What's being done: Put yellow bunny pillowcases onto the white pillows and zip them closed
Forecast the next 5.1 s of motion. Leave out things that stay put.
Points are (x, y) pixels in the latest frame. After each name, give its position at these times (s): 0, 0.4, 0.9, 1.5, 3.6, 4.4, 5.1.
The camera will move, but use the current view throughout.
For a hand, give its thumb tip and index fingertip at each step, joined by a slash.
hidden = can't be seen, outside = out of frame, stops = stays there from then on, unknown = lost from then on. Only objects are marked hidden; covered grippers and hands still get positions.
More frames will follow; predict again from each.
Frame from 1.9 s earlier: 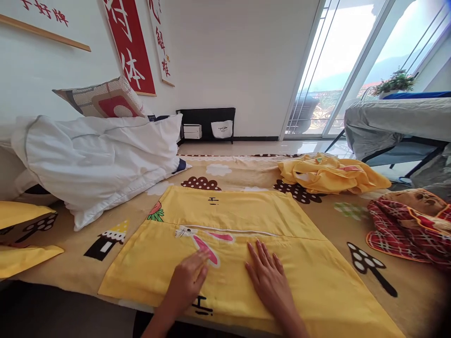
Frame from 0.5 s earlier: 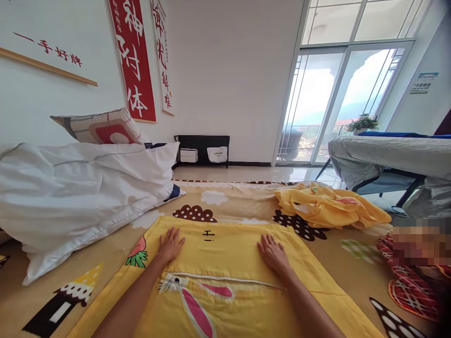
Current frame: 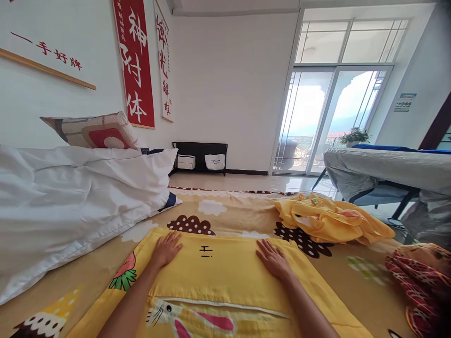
yellow bunny pillowcase: (218, 300) (218, 300) (218, 300) (218, 300) (218, 300) (227, 326) (219, 324)
left hand: (181, 245)/(181, 235) (169, 241)/(167, 231) (168, 240)/(166, 232) (168, 241)/(166, 232) outside/(153, 314) (225, 283)/(224, 261) (226, 297)/(230, 279)
right hand: (258, 252)/(258, 241) (240, 250)/(239, 240) (242, 249)/(240, 239) (259, 264)/(256, 250) outside/(295, 319) outside (234, 290)/(233, 273)

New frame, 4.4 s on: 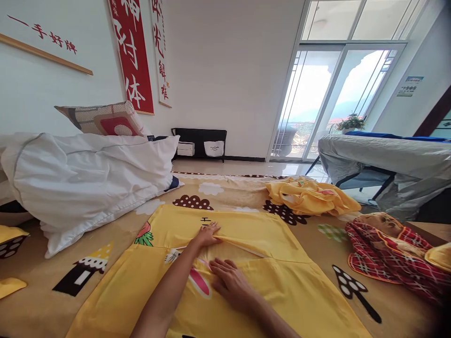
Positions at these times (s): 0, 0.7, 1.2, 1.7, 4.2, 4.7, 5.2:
yellow bunny pillowcase: (222, 268) (209, 273) stops
white pillow with navy trim: (95, 183) (95, 183) (95, 183) (113, 175) (314, 191) (402, 297) (387, 304)
left hand: (221, 241)/(221, 228) (222, 249)/(225, 239) (97, 179)/(72, 172) (87, 182)/(82, 180) (224, 242)/(226, 223) (271, 270)/(271, 249) (283, 308)/(291, 274)
right hand: (212, 283)/(206, 272) (228, 246)/(228, 236) (232, 244)/(229, 238) (232, 244)/(230, 238) (366, 125)/(340, 139) unknown

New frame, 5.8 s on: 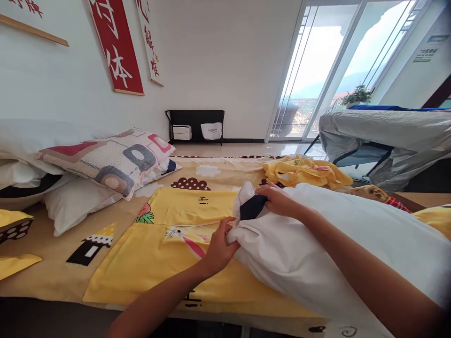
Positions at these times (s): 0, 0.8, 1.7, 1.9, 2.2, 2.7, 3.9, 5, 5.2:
yellow bunny pillowcase: (187, 242) (187, 242) (187, 242) (187, 242) (187, 242) (187, 242) (194, 255) (178, 256) (176, 255)
white pillow with navy trim: (335, 258) (342, 265) (343, 260) (338, 259) (343, 260) (347, 260) (303, 247) (275, 237) (277, 238)
left hand: (241, 243)/(237, 222) (239, 301)/(235, 239) (245, 275)/(252, 277) (244, 259)/(253, 256) (249, 230)/(251, 230) (248, 218)/(252, 220) (207, 246)/(215, 245) (192, 217)/(197, 219) (188, 211)/(195, 207)
right hand: (268, 202)/(256, 202) (264, 208)/(253, 201) (266, 184)/(263, 179) (255, 197)/(253, 192) (249, 210)/(253, 218) (257, 217)/(249, 221) (230, 193)/(231, 198) (195, 221)/(193, 226) (194, 223)/(194, 227)

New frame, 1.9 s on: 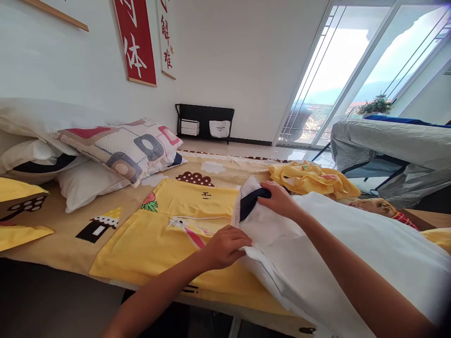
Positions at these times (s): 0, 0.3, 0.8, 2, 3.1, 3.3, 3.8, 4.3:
yellow bunny pillowcase: (192, 233) (192, 233) (192, 233) (195, 245) (180, 244) (177, 243) (177, 246) (178, 248)
white pillow with navy trim: (338, 263) (343, 263) (348, 263) (304, 248) (275, 237) (277, 239) (280, 240) (284, 240)
left hand: (244, 253)/(253, 251) (251, 227)/(254, 227) (252, 215)/(255, 218) (207, 238)/(215, 239) (195, 210)/(199, 212) (191, 204)/(198, 200) (197, 217)/(200, 214) (197, 231)/(190, 236)
right hand: (260, 196)/(258, 191) (253, 207)/(256, 216) (261, 215)/(252, 218) (235, 190)/(236, 195) (198, 214)/(195, 218) (196, 216)/(196, 219) (194, 204)/(197, 199) (193, 209)/(195, 210)

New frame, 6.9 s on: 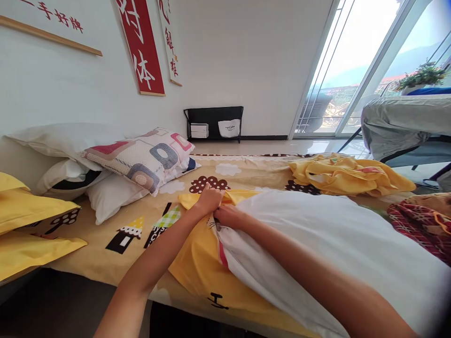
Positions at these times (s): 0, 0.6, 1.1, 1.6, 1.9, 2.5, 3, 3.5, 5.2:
yellow bunny pillowcase: (201, 252) (199, 254) (199, 251) (199, 253) (197, 257) (212, 268) (224, 267) (219, 278) (213, 262)
white pillow with navy trim: (321, 258) (322, 263) (321, 256) (314, 256) (310, 255) (308, 230) (314, 240) (302, 241) hidden
left hand: (218, 198)/(221, 197) (219, 209)/(223, 202) (229, 200)/(230, 199) (232, 205)/(232, 206) (211, 223)/(219, 218) (214, 243)/(207, 245) (249, 241)/(253, 240) (241, 267)/(237, 265) (249, 198)/(246, 205)
right hand: (216, 219)/(218, 219) (234, 219)/(227, 211) (236, 213)/(238, 219) (237, 212)/(235, 209) (253, 273)/(233, 255) (235, 216)/(219, 217) (220, 223)/(221, 215) (248, 228)/(241, 227) unknown

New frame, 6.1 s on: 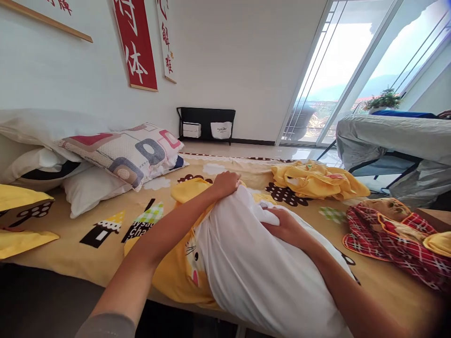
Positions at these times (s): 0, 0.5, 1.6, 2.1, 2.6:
yellow bunny pillowcase: (183, 258) (189, 254) (205, 241) (206, 245) (204, 251)
white pillow with navy trim: (268, 263) (264, 253) (267, 212) (269, 224) (272, 239)
left hand: (239, 182)/(238, 183) (227, 207)/(230, 200) (237, 268)/(239, 265) (257, 260)/(255, 257) (217, 220)/(223, 213)
right hand: (254, 222)/(251, 221) (268, 200)/(270, 193) (227, 210)/(217, 212) unknown

